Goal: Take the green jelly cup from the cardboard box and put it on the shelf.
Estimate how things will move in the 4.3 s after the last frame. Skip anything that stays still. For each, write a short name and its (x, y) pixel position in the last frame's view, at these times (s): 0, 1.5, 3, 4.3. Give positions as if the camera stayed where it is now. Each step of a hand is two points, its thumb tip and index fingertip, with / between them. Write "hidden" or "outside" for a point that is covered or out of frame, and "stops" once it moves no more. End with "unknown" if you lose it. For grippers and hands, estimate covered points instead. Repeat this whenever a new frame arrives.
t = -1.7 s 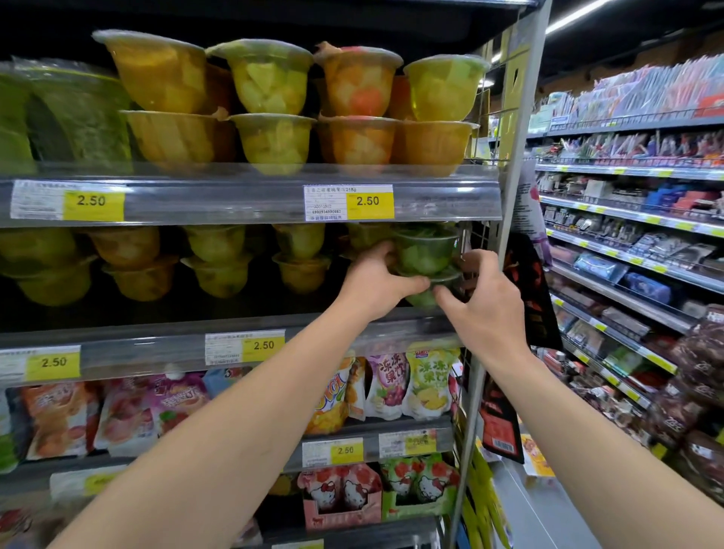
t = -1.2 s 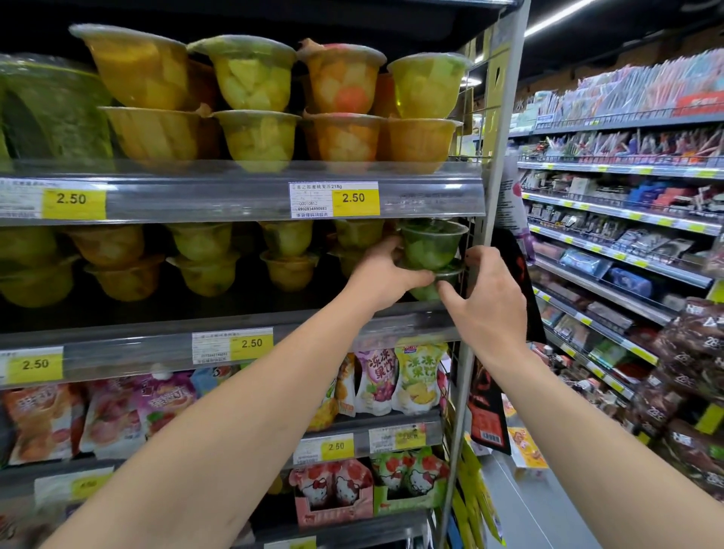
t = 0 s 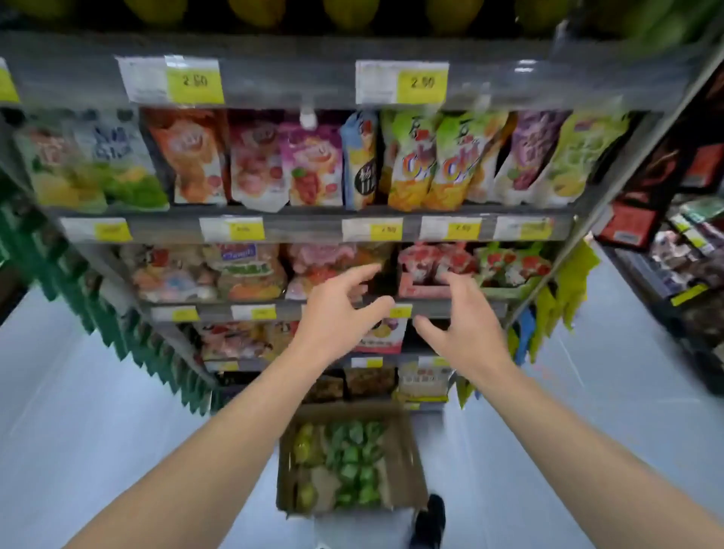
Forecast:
green jelly cup: (350, 472) (348, 480) (281, 397) outside
green jelly cup: (368, 474) (365, 480) (342, 387) outside
left hand: (392, 297)/(383, 260) (341, 486)/(345, 467) (262, 380)/(268, 383) outside
right hand: (413, 312)/(438, 268) (367, 492)/(366, 469) (362, 379)/(374, 361) outside

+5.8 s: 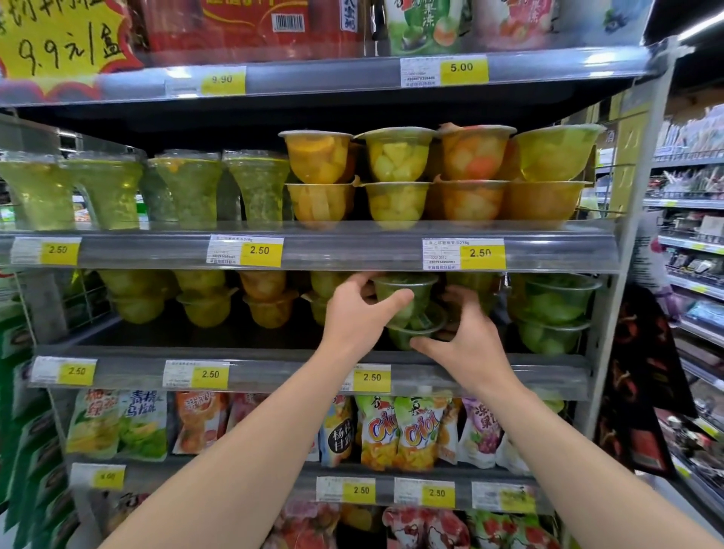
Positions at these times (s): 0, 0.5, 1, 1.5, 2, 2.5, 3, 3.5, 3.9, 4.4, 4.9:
green jelly cup: (404, 295) (413, 299) (466, 295) (480, 293) (475, 292) (476, 293) (479, 292) hidden hidden hidden hidden
green jelly cup: (415, 328) (421, 330) (469, 334) (477, 333) (477, 334) (477, 332) (480, 331) hidden hidden hidden hidden
left hand: (408, 291)/(392, 273) (415, 328)/(401, 275) (469, 323)/(452, 278) (488, 311)/(464, 273) (486, 311)/(457, 271) (476, 314)/(462, 291) (481, 321)/(448, 284) outside outside outside outside
right hand: (407, 342)/(440, 289) (412, 341)/(440, 269) (466, 332)/(508, 277) (479, 329)/(522, 278) (477, 331)/(523, 279) (481, 333)/(503, 301) (491, 346)/(517, 304) outside outside outside outside

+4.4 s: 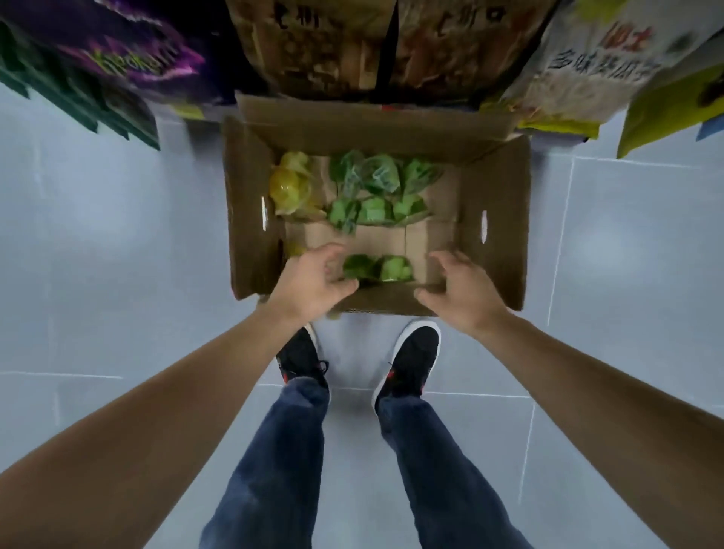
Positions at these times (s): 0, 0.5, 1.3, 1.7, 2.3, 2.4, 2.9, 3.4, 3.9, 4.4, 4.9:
green jelly cup: (360, 268) (361, 266) (314, 208) hidden hidden hidden hidden hidden hidden hidden hidden
green jelly cup: (395, 269) (394, 268) (481, 240) hidden hidden hidden hidden hidden hidden hidden hidden
left hand: (358, 283)/(349, 250) (361, 284)/(361, 251) (324, 246)/(312, 163) unknown
right hand: (415, 293)/(424, 256) (391, 286)/(389, 252) (465, 291)/(481, 204) unknown

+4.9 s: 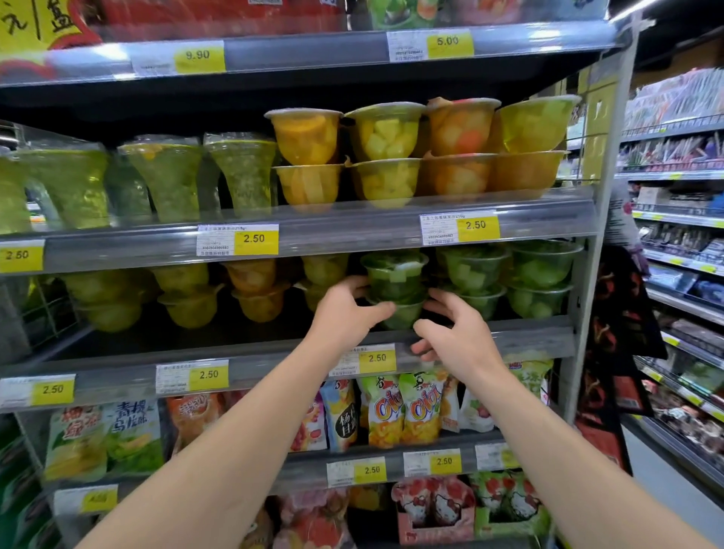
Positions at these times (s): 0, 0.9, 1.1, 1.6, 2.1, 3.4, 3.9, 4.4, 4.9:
green jelly cup: outside outside outside outside outside outside outside (189, 405) (237, 328)
green jelly cup: outside outside outside outside outside outside outside (268, 417) (298, 312)
left hand: (401, 304)/(380, 285) (333, 510)/(325, 470) outside outside outside outside outside (161, 415)/(157, 360) (214, 321)/(207, 288)
right hand: (419, 324)/(423, 287) (373, 538)/(388, 481) outside outside outside outside outside (279, 407)/(302, 356) (315, 296)/(333, 298)

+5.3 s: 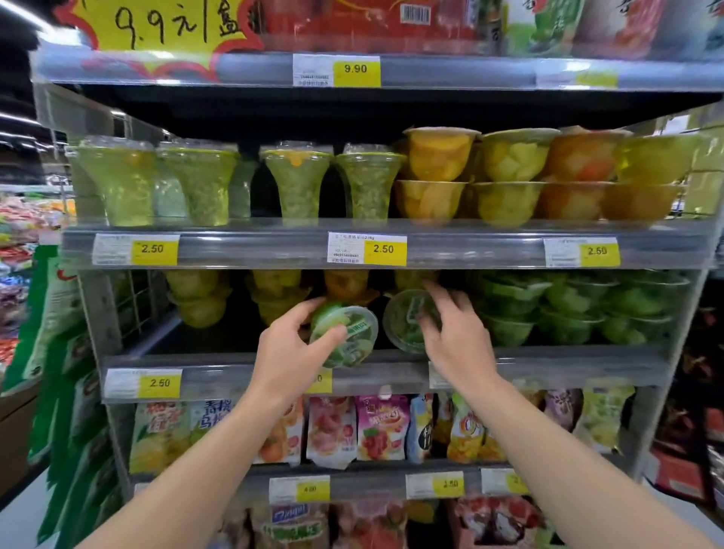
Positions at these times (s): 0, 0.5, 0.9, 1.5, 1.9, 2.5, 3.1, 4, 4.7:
green jelly cup: (344, 333) (359, 319) (377, 325) (434, 297) (428, 290) (431, 291) stops
green jelly cup: (412, 320) (430, 319) (434, 331) (434, 331) (434, 331) (437, 329) (442, 333) (436, 332) (435, 333)
left hand: (342, 323)/(326, 294) (351, 301)/(349, 305) (366, 308)/(370, 315) (373, 307)/(370, 298) (409, 302)/(398, 269) (425, 297)/(412, 266) (435, 309)/(422, 296) (440, 302)/(424, 296) (443, 304)/(426, 295)
right hand: (420, 310)/(424, 280) (408, 323)/(425, 310) (414, 351)/(436, 292) (418, 321)/(448, 271) (415, 304)/(441, 273) (425, 321)/(460, 266) (433, 326)/(472, 276) (447, 320)/(460, 298) (447, 324)/(459, 302)

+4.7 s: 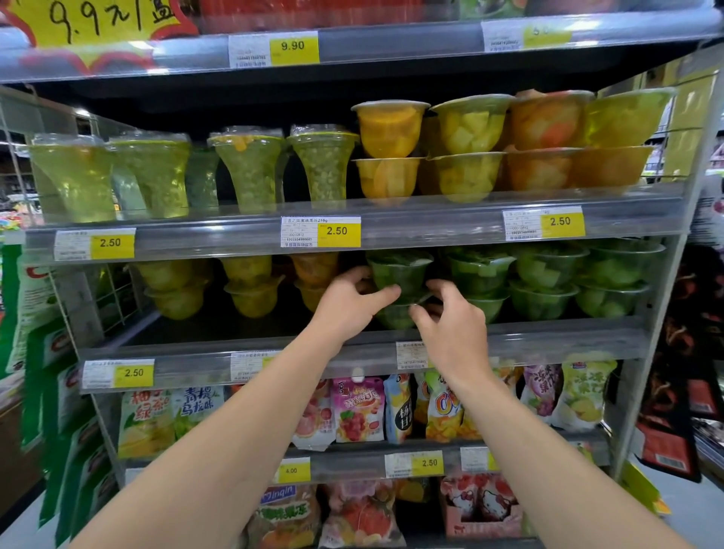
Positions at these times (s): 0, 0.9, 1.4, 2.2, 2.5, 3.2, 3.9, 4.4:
left hand: (405, 284)/(391, 276) (399, 284)/(367, 264) outside/(339, 514) outside outside outside outside outside
right hand: (413, 304)/(426, 282) (423, 329)/(434, 282) outside/(410, 509) outside outside outside outside outside

